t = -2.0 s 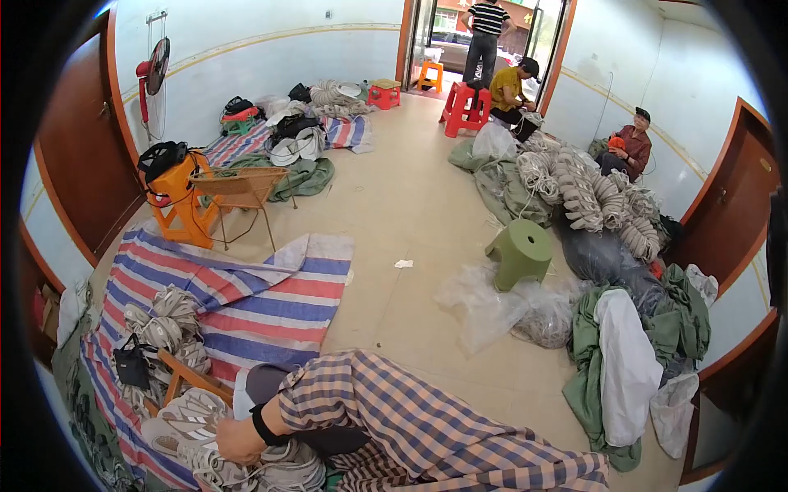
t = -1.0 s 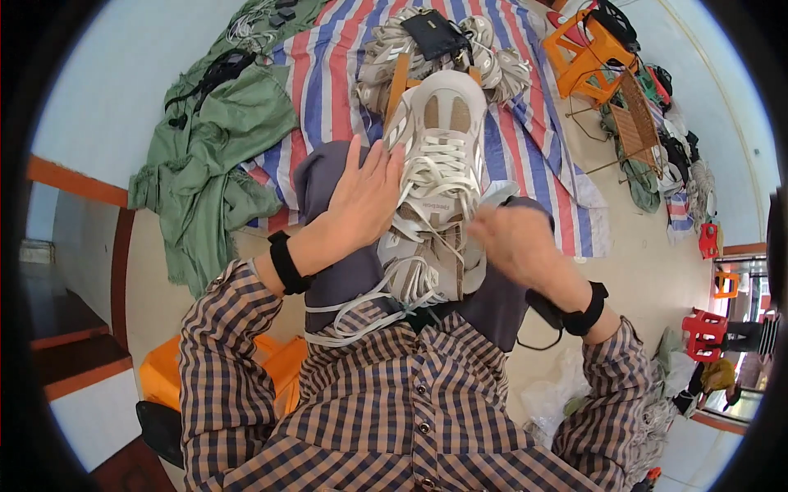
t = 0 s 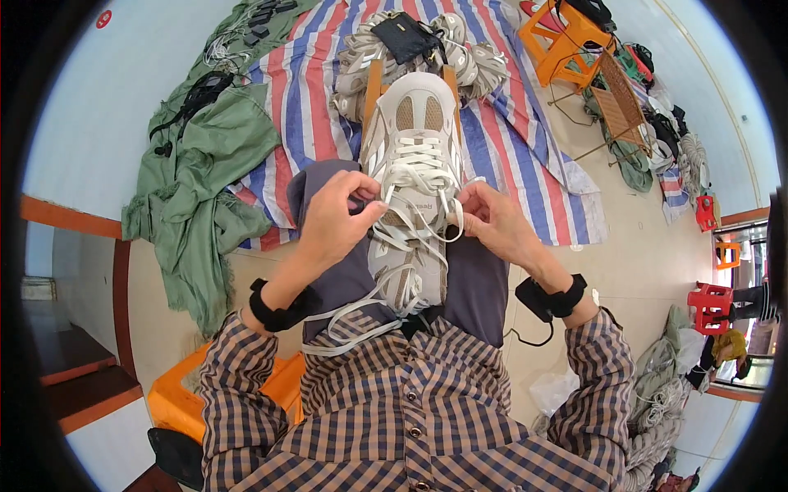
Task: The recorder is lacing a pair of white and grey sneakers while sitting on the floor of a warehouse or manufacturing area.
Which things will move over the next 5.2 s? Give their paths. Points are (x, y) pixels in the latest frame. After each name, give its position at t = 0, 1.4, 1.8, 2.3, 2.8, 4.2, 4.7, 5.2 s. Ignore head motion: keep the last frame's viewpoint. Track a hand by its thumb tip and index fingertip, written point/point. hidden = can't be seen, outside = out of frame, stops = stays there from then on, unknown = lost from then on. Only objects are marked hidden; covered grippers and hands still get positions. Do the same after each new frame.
white shoelace: (419, 176) (441, 169) (409, 152) (428, 157) (410, 164) (414, 150) (413, 163) (418, 154)
white and grey sneaker: (417, 157) (414, 154) (424, 147) (422, 146) (411, 140) (420, 149) stops
left hand: (378, 208)/(373, 190) (353, 228)/(360, 216) (376, 172)/(381, 164) (395, 184)/(401, 161) (373, 177)/(383, 156) (353, 144)/(350, 158) (332, 115)/(346, 128) (312, 189)/(306, 206)
right hand: (458, 218)/(460, 212) (603, 100)/(608, 99) (432, 174)/(442, 168) (501, 100)/(505, 94) (560, 133)/(553, 141) (469, 232)/(463, 217) (451, 240)/(445, 225) (496, 191)/(487, 184)

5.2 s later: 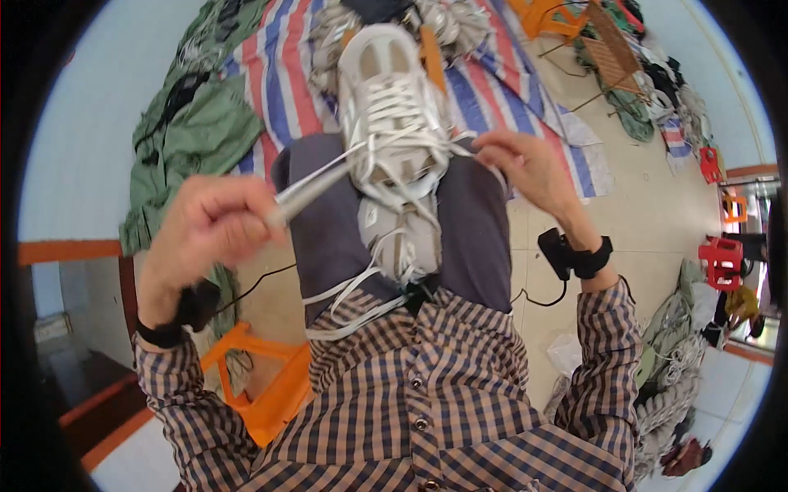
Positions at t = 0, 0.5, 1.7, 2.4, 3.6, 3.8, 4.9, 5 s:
white shoelace: (394, 133) (371, 157) (397, 137) (394, 140) (383, 151) (389, 146) (397, 137) (395, 136)
white and grey sneaker: (392, 113) (392, 113) (392, 132) (390, 135) (393, 128) stops
left hand: (276, 204)/(275, 221) (177, 280)/(185, 283) (374, 162)/(372, 152) (373, 168)/(364, 160) (161, 219)/(187, 224) (172, 188)/(181, 196) (342, 173)/(345, 156) (352, 166)/(355, 149)
right hand: (485, 161)/(475, 153) (455, 141)/(449, 137) (434, 163)/(426, 143) (423, 152)/(418, 135) (555, 79)/(534, 75) (583, 71)/(575, 70) (498, 154)/(495, 147) (483, 150)/(480, 144)

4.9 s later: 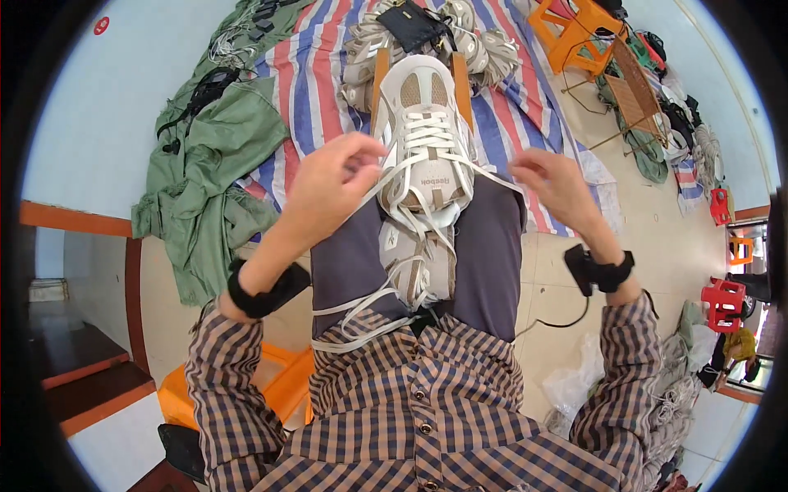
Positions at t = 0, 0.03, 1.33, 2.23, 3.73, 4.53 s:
white shoelace: (427, 145) (427, 144) (437, 115) (444, 130) (423, 134) (423, 142)
left hand: (373, 171)/(377, 155) (383, 166)/(388, 150) (410, 153)/(410, 133) (402, 154)/(393, 147) (347, 135)/(351, 150) (282, 159)/(283, 158)
right hand: (520, 174)/(517, 167) (506, 168)/(504, 162) (446, 144)/(444, 123) (507, 127)/(503, 103) (472, 152)/(472, 143) (502, 144)/(507, 130)

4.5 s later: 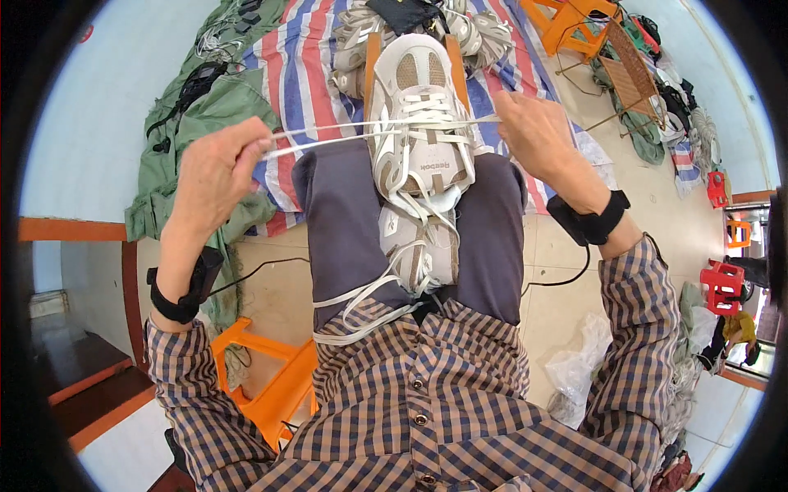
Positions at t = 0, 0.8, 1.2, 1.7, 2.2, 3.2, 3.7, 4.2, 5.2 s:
white shoelace: (425, 119) (432, 115) (420, 120) (416, 126) (420, 159) (420, 133) stops
white and grey sneaker: (421, 121) (421, 121) (421, 121) (421, 121) (421, 121) (419, 127) (379, 175) (444, 130) (416, 128)
left hand: (272, 146)/(274, 145) (337, 200)/(340, 175) (305, 279)/(310, 267) (304, 281)/(312, 268) (310, 233)/(319, 223) (300, 218)/(295, 199) outside (328, 210)/(342, 210) (379, 132)/(379, 119)
right hand: (501, 124)/(506, 110) (478, 142)/(474, 155) (514, 155)/(506, 160) (527, 164)/(522, 169) (520, 144)/(516, 151) (463, 161)/(463, 124) (469, 189)/(468, 144) (489, 170)/(492, 136) (462, 140)/(460, 139)

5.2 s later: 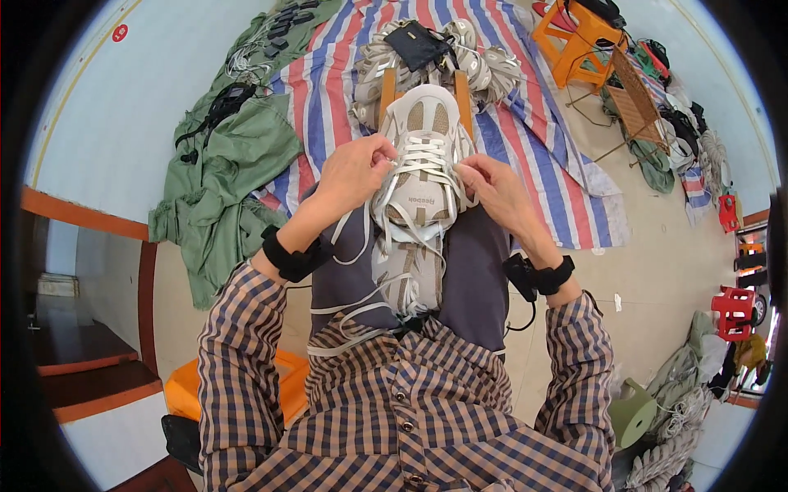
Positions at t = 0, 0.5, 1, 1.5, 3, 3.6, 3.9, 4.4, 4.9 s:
white shoelace: (420, 161) (418, 158) (427, 158) (428, 149) (366, 151) (412, 152) (423, 147) (433, 150) (430, 155)
left hand: (388, 162)/(389, 151) (257, 148)/(257, 145) (261, 184)/(260, 170) (406, 153)/(411, 143) (214, 166)/(211, 175) (168, 142)/(174, 135) (163, 170)/(167, 170) (201, 202)/(200, 207) (275, 209)/(280, 200)
right hand: (460, 172)/(460, 171) (605, 151)/(605, 125) (593, 181)/(590, 173) (444, 168)/(447, 157) (375, 146)/(378, 135) (462, 147)/(461, 138) (614, 110)/(613, 102) (646, 146)/(640, 157) (623, 231)/(623, 222)

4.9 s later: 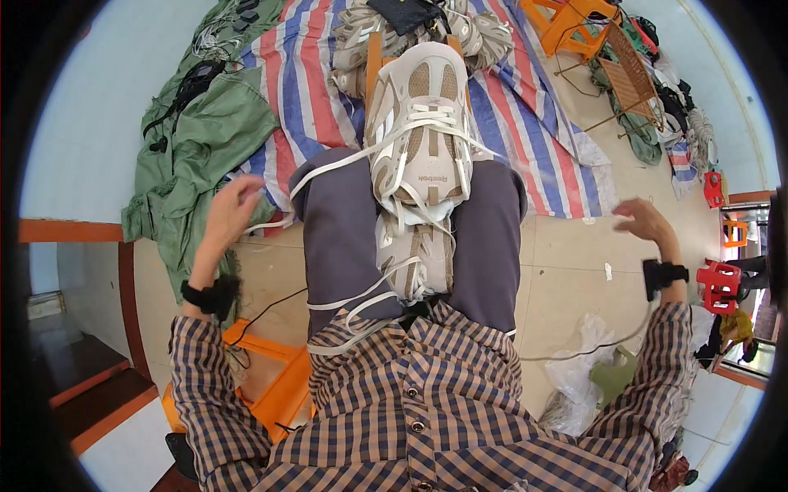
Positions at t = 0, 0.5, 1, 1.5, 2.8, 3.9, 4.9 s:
white shoelace: (425, 124) (398, 117) (378, 116) (367, 123) (451, 114) (413, 121) (399, 121)
left hand: (253, 194)/(258, 184) (394, 118)/(401, 107) (386, 121)/(382, 109) (397, 103)/(394, 86) (421, 113)/(422, 100) (266, 155)/(256, 153) (150, 146)/(160, 145)
right hand: (623, 205)/(622, 195) (426, 129)/(426, 118) (407, 139)/(412, 124) (401, 134)/(399, 123) (655, 130)/(652, 125) (586, 147)/(582, 153) (490, 131)/(484, 122)

